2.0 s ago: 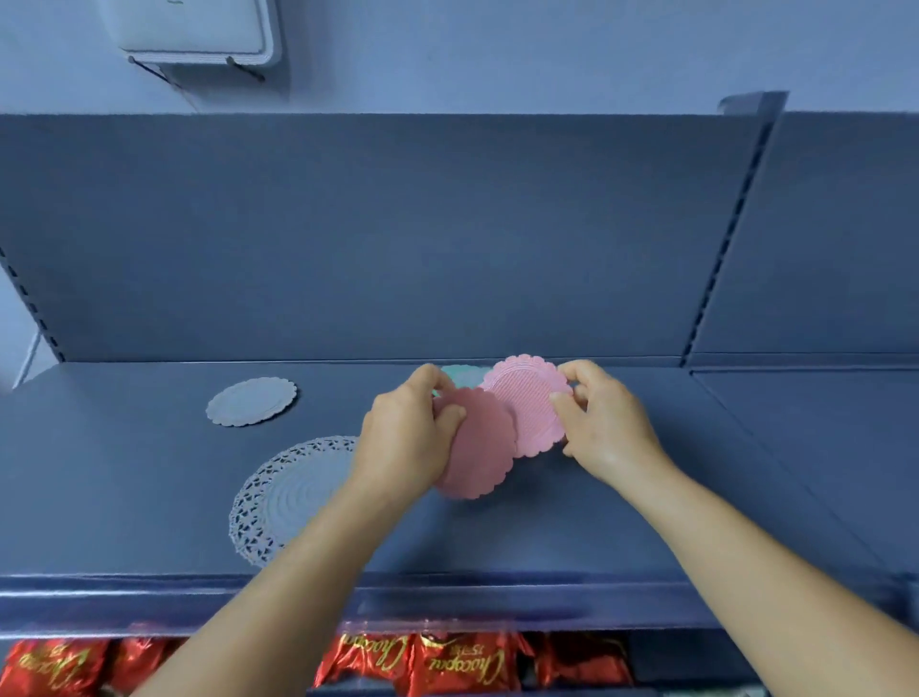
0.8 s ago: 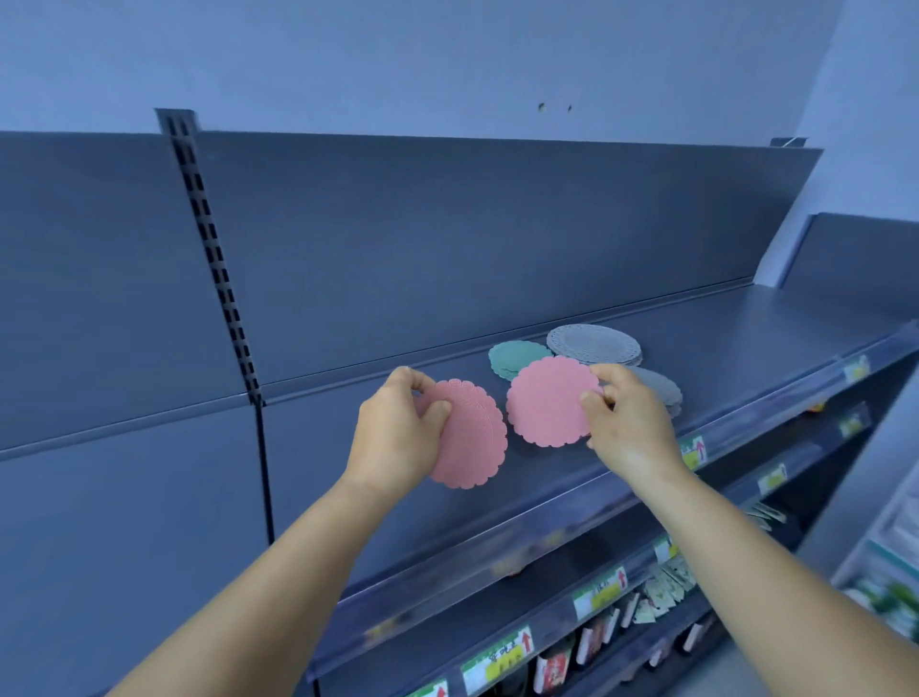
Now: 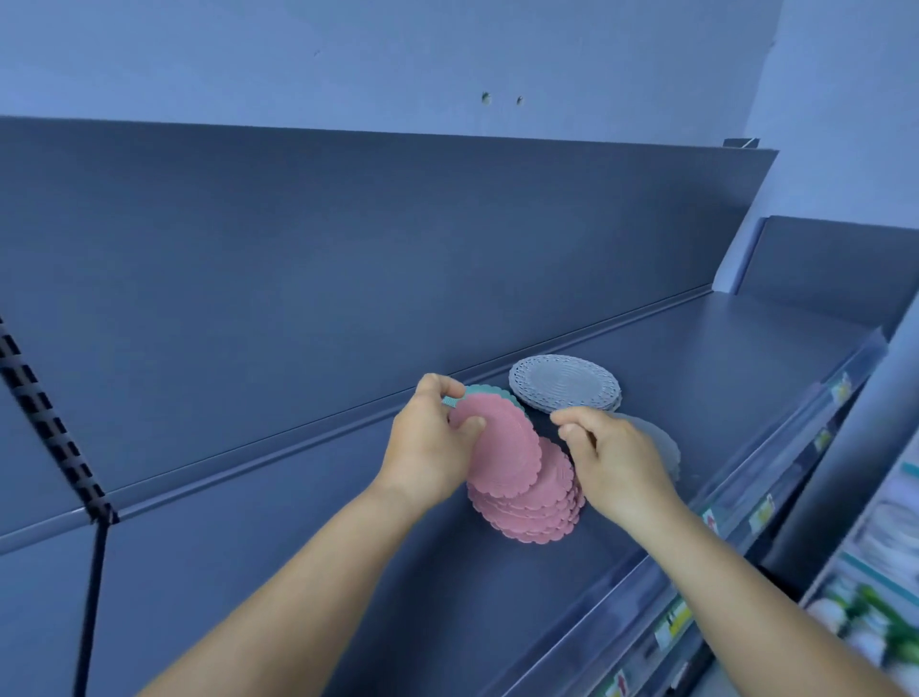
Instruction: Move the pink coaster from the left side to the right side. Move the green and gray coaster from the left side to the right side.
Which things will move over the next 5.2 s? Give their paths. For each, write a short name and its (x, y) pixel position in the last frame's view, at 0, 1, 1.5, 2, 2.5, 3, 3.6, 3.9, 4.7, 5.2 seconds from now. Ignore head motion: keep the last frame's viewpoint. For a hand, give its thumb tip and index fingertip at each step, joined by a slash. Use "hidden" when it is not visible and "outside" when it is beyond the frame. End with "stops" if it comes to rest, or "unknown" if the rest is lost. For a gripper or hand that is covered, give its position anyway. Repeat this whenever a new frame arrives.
pink scalloped coaster: (497, 446) (548, 459) hidden hidden hidden hidden hidden hidden hidden hidden
green scalloped coaster: outside outside outside outside outside outside outside outside (427, 594) (508, 461)
gray scalloped coaster: outside outside outside outside outside outside outside outside (525, 601) (614, 463)
left hand: (477, 412)/(466, 392) (399, 508)/(368, 463) outside unknown
right hand: (568, 425)/(548, 416) (437, 511)/(421, 446) outside unknown

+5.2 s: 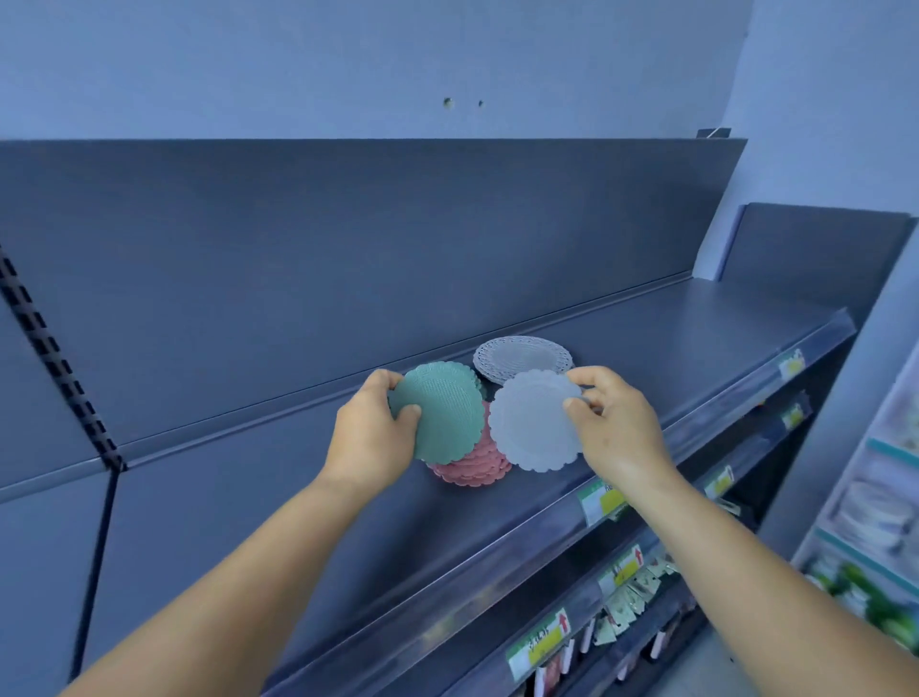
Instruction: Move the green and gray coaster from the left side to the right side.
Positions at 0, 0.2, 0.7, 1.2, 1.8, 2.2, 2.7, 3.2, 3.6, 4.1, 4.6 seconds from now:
green scalloped coaster: (437, 412) (448, 377) (448, 356) (441, 368) (429, 375) (429, 375) hidden hidden hidden hidden hidden
gray scalloped coaster: (540, 420) (554, 395) (559, 410) (564, 415) hidden hidden hidden hidden hidden hidden hidden
left hand: (408, 402)/(411, 392) (422, 369)/(423, 358) (428, 351)/(430, 341) (422, 366)/(408, 353) (388, 384)/(362, 356) (216, 487)/(179, 450) outside unknown
right hand: (572, 400)/(560, 379) (587, 379)/(576, 357) (561, 385)/(557, 366) (465, 372)/(456, 356) (415, 378)/(408, 339) (256, 478)/(254, 420) outside unknown

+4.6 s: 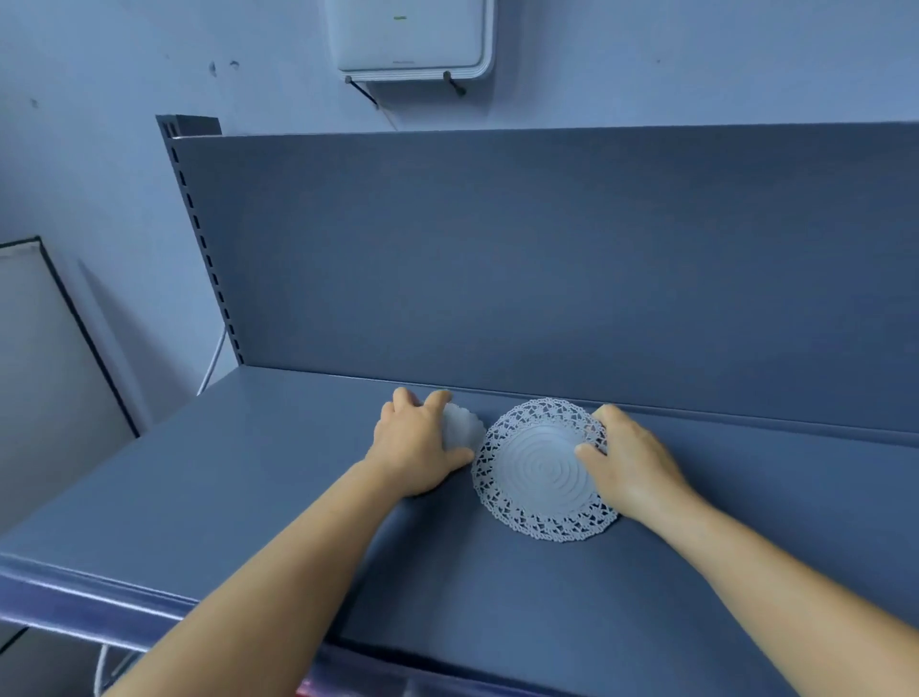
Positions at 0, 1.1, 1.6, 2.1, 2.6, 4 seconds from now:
gray scalloped coaster: (454, 431) outside outside outside outside outside
large gray lace mat: (547, 469) outside outside outside outside outside
left hand: (474, 448)/(448, 386) outside outside outside outside outside
right hand: (586, 438)/(592, 435) outside outside unknown

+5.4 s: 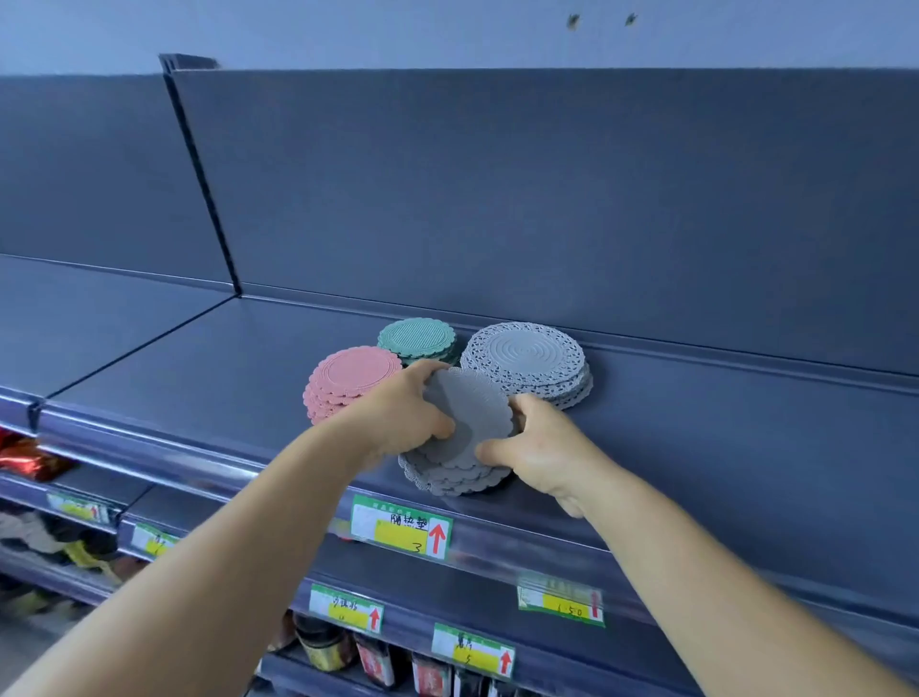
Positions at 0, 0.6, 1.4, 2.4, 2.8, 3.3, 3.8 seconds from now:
stack of gray coasters: (462, 430) (566, 407) (881, 448) (880, 468) outside outside outside
left hand: (447, 423)/(454, 366) (580, 382)/(550, 350) (848, 441)/(874, 408) (825, 460)/(854, 430) outside outside outside
right hand: (469, 453)/(482, 414) (584, 422)/(587, 378) (907, 470)/(893, 411) outside/(909, 425) outside outside outside

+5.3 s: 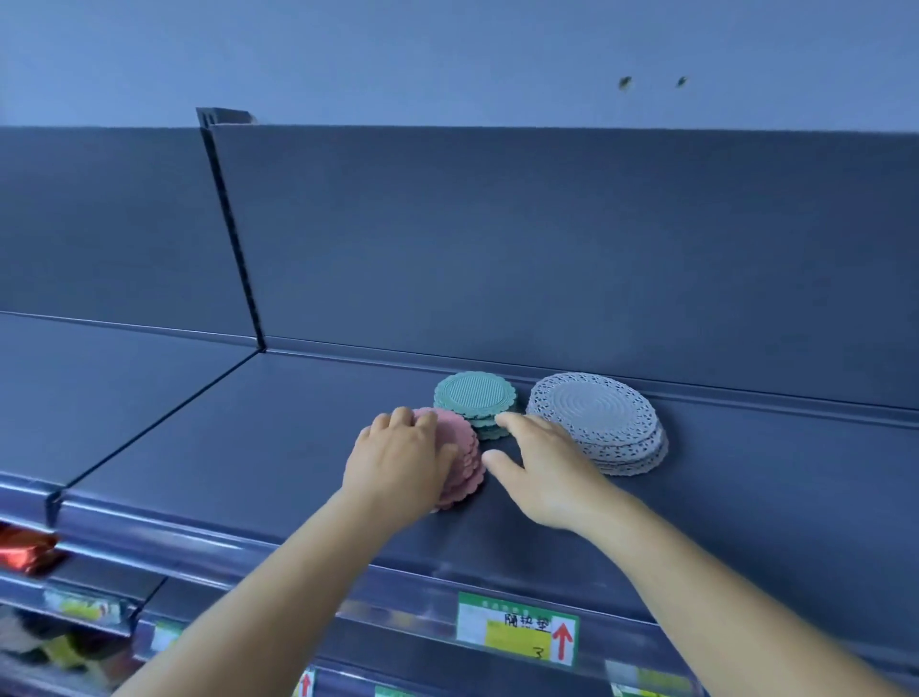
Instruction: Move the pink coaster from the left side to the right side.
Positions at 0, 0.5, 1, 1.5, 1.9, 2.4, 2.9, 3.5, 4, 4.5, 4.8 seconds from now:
stack of pink coasters: (452, 456) (435, 460) (434, 457) (462, 445) (648, 467) outside outside outside outside outside outside
left hand: (451, 435)/(435, 415) (418, 445)/(385, 406) (426, 462)/(397, 399) (444, 440)/(448, 376) (643, 446)/(615, 389) outside outside outside outside outside outside
right hand: (487, 447)/(496, 419) (427, 457)/(462, 449) (424, 475)/(454, 441) (458, 458)/(475, 417) (672, 455)/(671, 424) outside outside outside outside outside outside

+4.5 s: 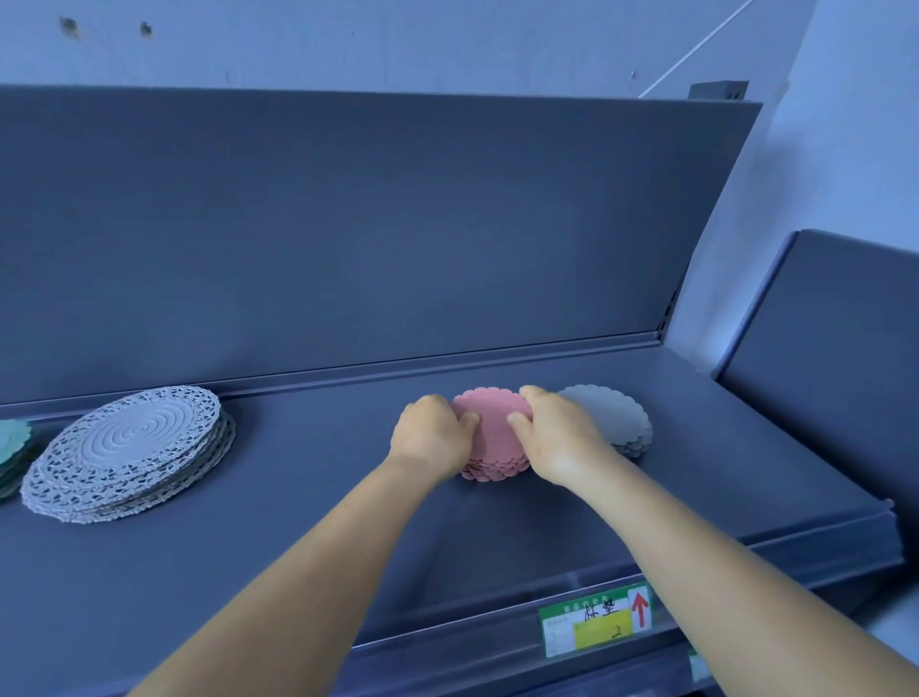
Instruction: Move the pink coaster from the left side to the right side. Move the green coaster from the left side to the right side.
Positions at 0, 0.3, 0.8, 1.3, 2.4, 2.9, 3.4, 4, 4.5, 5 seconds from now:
stack of pink coasters: (492, 433) (487, 435) (473, 434) stops
stack of green coasters: (11, 454) (11, 454) (11, 454) (11, 454) outside outside outside outside outside (174, 483)
left hand: (464, 411)/(452, 434) (460, 413)/(448, 439) (432, 438)/(419, 422) (159, 531)/(155, 486) outside outside outside outside outside (59, 481)/(100, 452)
right hand: (516, 407)/(524, 411) (508, 415)/(520, 415) (473, 434)/(467, 425) (202, 538)/(230, 464) outside outside outside outside outside (125, 509)/(125, 481)

